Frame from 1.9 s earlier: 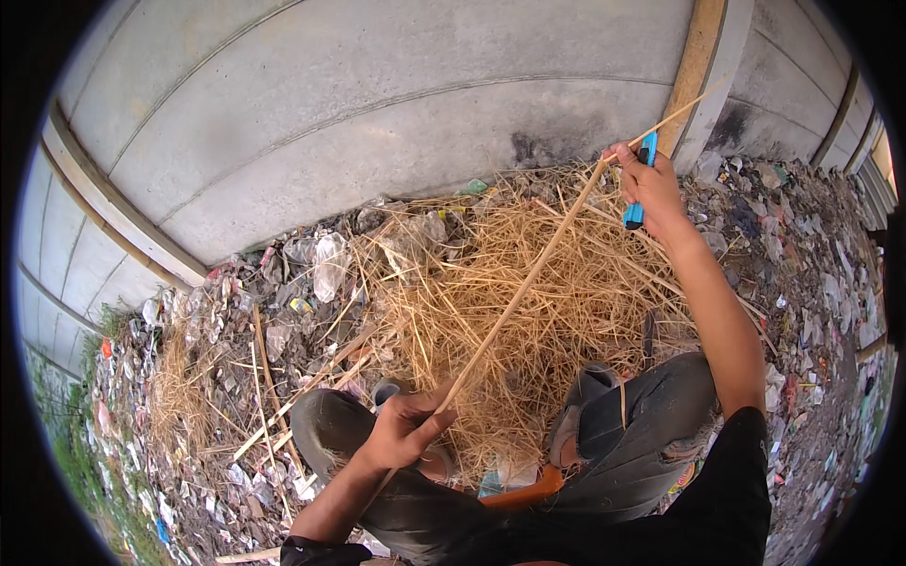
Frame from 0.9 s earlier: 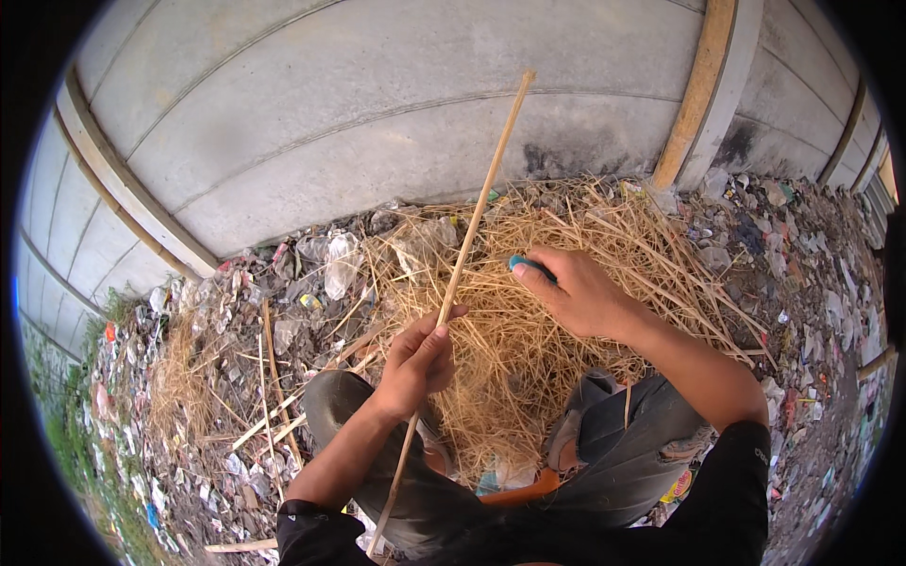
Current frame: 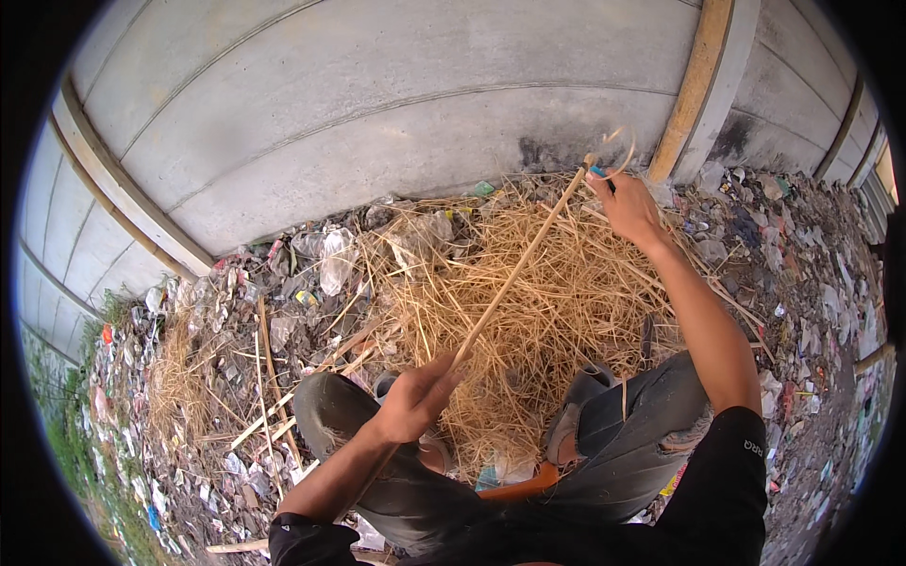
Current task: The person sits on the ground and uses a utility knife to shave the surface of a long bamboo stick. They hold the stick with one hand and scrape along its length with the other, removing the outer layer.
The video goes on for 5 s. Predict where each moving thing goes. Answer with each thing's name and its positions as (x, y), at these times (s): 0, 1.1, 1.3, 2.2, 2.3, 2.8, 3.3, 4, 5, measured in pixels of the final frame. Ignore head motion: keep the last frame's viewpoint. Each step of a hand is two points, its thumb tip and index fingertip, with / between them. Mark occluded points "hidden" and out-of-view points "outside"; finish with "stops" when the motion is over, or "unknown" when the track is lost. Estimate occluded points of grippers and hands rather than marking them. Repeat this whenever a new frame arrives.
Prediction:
long thin bamboo stick: (474, 334) (457, 312) (463, 310) (481, 304) (473, 291) (461, 289) (490, 301) (468, 298) (475, 309)
blue utility knife: (606, 181) (531, 260) (480, 325) (526, 271) (501, 280) (534, 223) (566, 187) (494, 274) (504, 292)
left hand: (456, 380)/(465, 357) (440, 349)/(465, 343) (450, 345)/(461, 324) (452, 362)/(468, 340) (445, 355)/(461, 331) (435, 370)/(451, 338) (464, 377)/(465, 342) (455, 366)/(454, 330) (461, 365)/(451, 328)
right hand: (589, 179)/(602, 197) (513, 264)/(533, 271) (467, 329)/(494, 325) (516, 263)/(537, 275) (489, 278)/(512, 284) (527, 225)/(535, 233) (555, 194)/(572, 232) (484, 273)/(502, 300) (478, 314)/(515, 323)

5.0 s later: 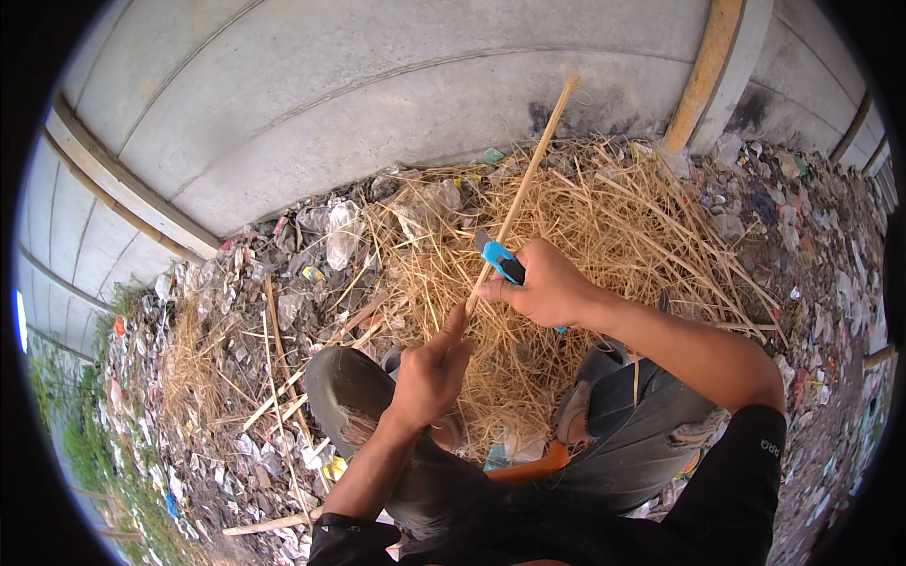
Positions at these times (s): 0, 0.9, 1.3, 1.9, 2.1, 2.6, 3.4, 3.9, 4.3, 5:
long thin bamboo stick: (478, 286) (454, 286) (466, 299) (483, 324) (484, 304) (496, 313) (499, 321) (500, 327) (506, 329) (511, 312)
blue utility knife: (510, 267) (481, 282) (538, 182) (601, 165) (589, 173) (636, 137) (629, 155) (635, 166) (643, 159) (640, 184)
left hand: (465, 346)/(454, 306) (447, 349)/(440, 312) (450, 368)/(447, 329) (454, 386)/(455, 349) (451, 384)/(455, 346) (458, 387)/(465, 349) (461, 391)/(466, 355) (462, 394)/(466, 360) (462, 398)/(468, 368) (466, 428)/(453, 374)
right hand: (482, 292)/(522, 301) (472, 296)/(505, 293) (509, 209)/(531, 223) (587, 158)/(603, 183) (574, 176)/(595, 187) (606, 136)/(624, 120) (618, 156)/(622, 141) (635, 170)/(625, 159) (648, 167)/(638, 158) (592, 151)/(582, 171)

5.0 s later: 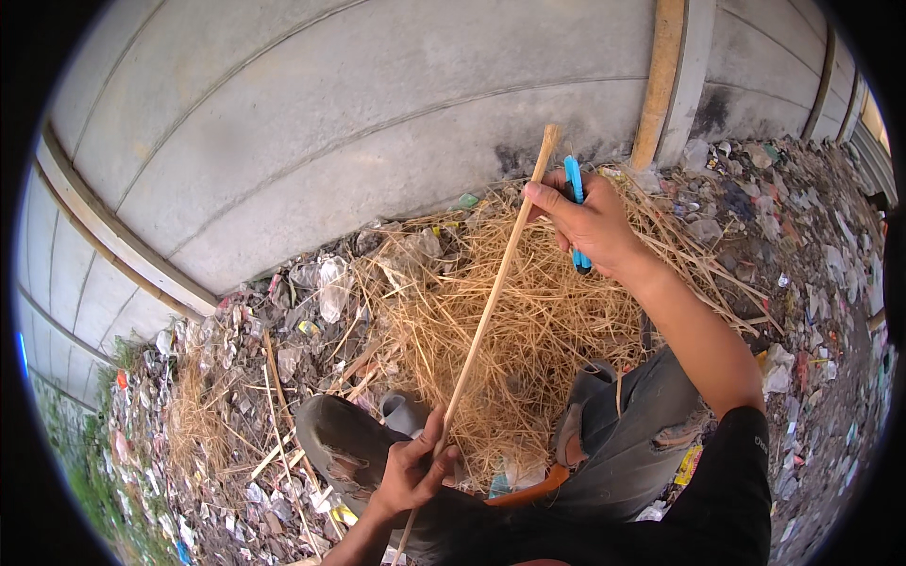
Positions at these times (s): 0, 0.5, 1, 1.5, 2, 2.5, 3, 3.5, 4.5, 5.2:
long thin bamboo stick: (476, 342) (420, 405) (414, 415) (415, 418) (413, 420) (417, 426) (418, 427) (430, 433) (438, 413) (445, 408)
blue utility knife: (578, 212) (480, 309) (456, 333) (470, 297) (462, 310) (467, 297) (486, 274) (489, 303) (520, 270) (508, 294)
left hand: (451, 452)/(436, 404) (440, 342)/(448, 303) (427, 345)/(447, 314) (429, 345)/(452, 321) (424, 332)/(436, 336) (432, 339)/(451, 319) (433, 348)/(457, 331) (457, 352)/(480, 334) (470, 359)/(490, 350) (473, 362)/(472, 332)
right hand: (528, 192)/(525, 210) (452, 331)/(487, 324) (442, 348)/(470, 333) (450, 314)/(485, 304) (445, 322)/(471, 317) (458, 306)/(477, 301) (468, 291)/(485, 276) (486, 305)/(477, 295) (479, 297)/(495, 290) (505, 294)/(496, 288)

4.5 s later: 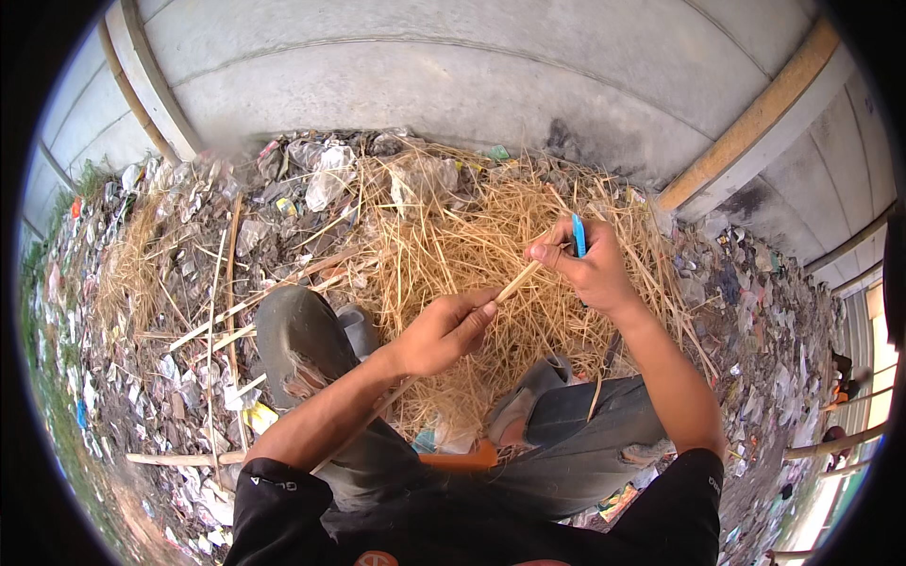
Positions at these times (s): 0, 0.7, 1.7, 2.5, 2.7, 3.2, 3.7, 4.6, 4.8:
long thin bamboo stick: (432, 354) (439, 350) (420, 363) (403, 368) (407, 367) (406, 377) (402, 371) (405, 377) (412, 374)
blue utility knife: (579, 243) (551, 260) (517, 296) (562, 243) (485, 292) (514, 256) (502, 261) (512, 277) (527, 258)
left hand: (493, 309)/(508, 307) (489, 312)/(496, 281) (473, 280)/(482, 297) (450, 293)/(463, 312) (456, 287)/(463, 307) (462, 292)/(468, 312) (453, 291)/(456, 320) (464, 306)/(468, 329) (468, 316)/(469, 336)
right hand: (530, 250)/(542, 251) (547, 259)/(542, 249) (504, 296)/(522, 301) (549, 249)/(559, 259) (474, 304)/(494, 302) (502, 266)/(518, 261) (494, 268)/(515, 264) (511, 278)/(508, 262) (510, 256)/(515, 258)

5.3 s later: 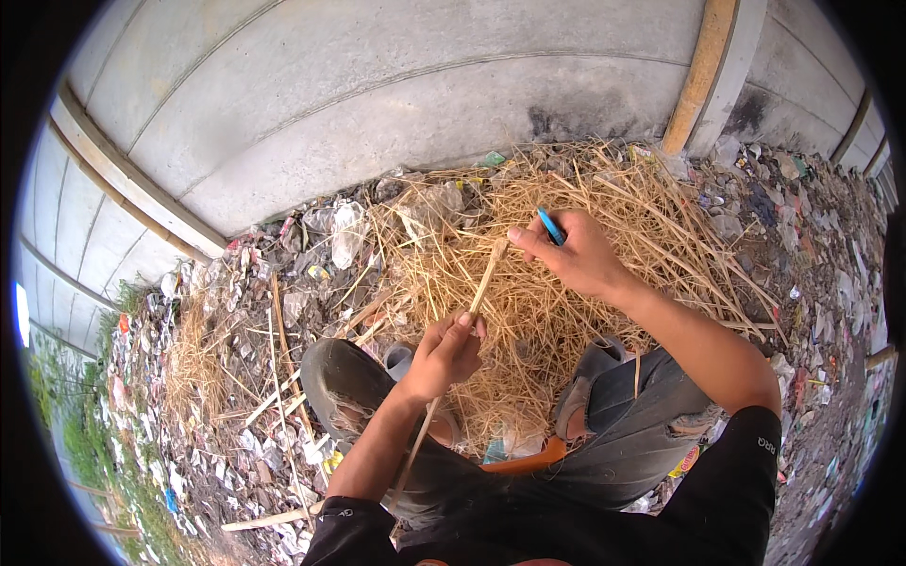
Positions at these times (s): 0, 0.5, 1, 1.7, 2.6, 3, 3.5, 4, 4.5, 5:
long thin bamboo stick: (440, 392) (446, 398) (443, 395) (479, 324) (480, 323) (463, 315) (473, 312) (475, 313) (474, 313) (452, 307)
blue utility knife: (552, 229) (527, 253) (527, 261) (588, 172) (590, 173) (541, 194) (547, 211) (564, 187) (581, 159) (507, 234)
left hand: (465, 312)/(482, 339) (477, 322)/(492, 338) (461, 312)/(486, 329) (468, 359)/(485, 339) (465, 355)/(486, 338) (452, 345)/(471, 327) (451, 354)/(472, 338) (457, 356)/(477, 337) (454, 355)/(473, 333) (446, 343)/(462, 319)
right hand: (513, 241)/(537, 256) (503, 269)/(512, 280) (485, 275)/(504, 287) (587, 173)/(597, 180) (578, 172)/(594, 188) (528, 195)/(548, 205) (540, 210)/(553, 214) (554, 189)/(567, 197) (567, 164)/(579, 174) (496, 237)/(514, 238)

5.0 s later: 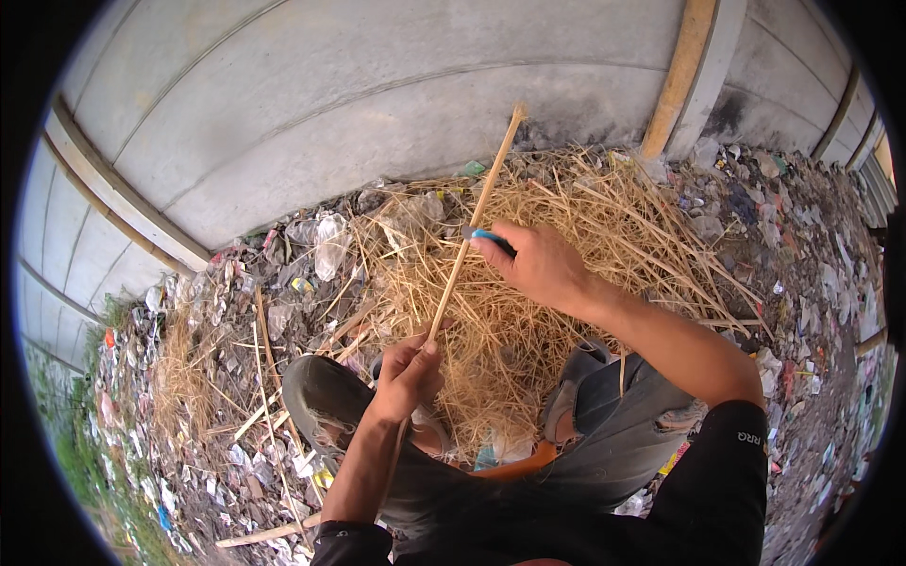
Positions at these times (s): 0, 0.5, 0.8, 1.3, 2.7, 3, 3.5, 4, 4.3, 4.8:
long thin bamboo stick: (439, 314) (439, 316) (440, 309) (435, 306) (468, 289) (466, 291) (483, 307) (489, 311) (470, 293) (456, 286)
blue utility knife: (491, 241) (499, 216) (466, 285) (465, 285) (515, 225) (499, 264) (513, 258) (507, 347) (545, 210) (507, 228)
left hand: (434, 349)/(449, 325) (430, 344)/(449, 325) (429, 338)/(451, 319) (423, 338)/(448, 321) (451, 364)/(457, 343) (451, 359)/(457, 338) (469, 361)/(471, 346) (472, 365)/(475, 350) (450, 355)/(463, 333) (441, 354)/(449, 334)
right hand: (481, 244)/(499, 244) (488, 219)/(508, 226) (460, 293)/(479, 283) (453, 296)/(480, 290) (505, 238)/(522, 249) (491, 269)/(506, 270) (491, 276)/(527, 276) (501, 375)/(521, 364) (531, 210)/(551, 225) (504, 231)/(522, 247)

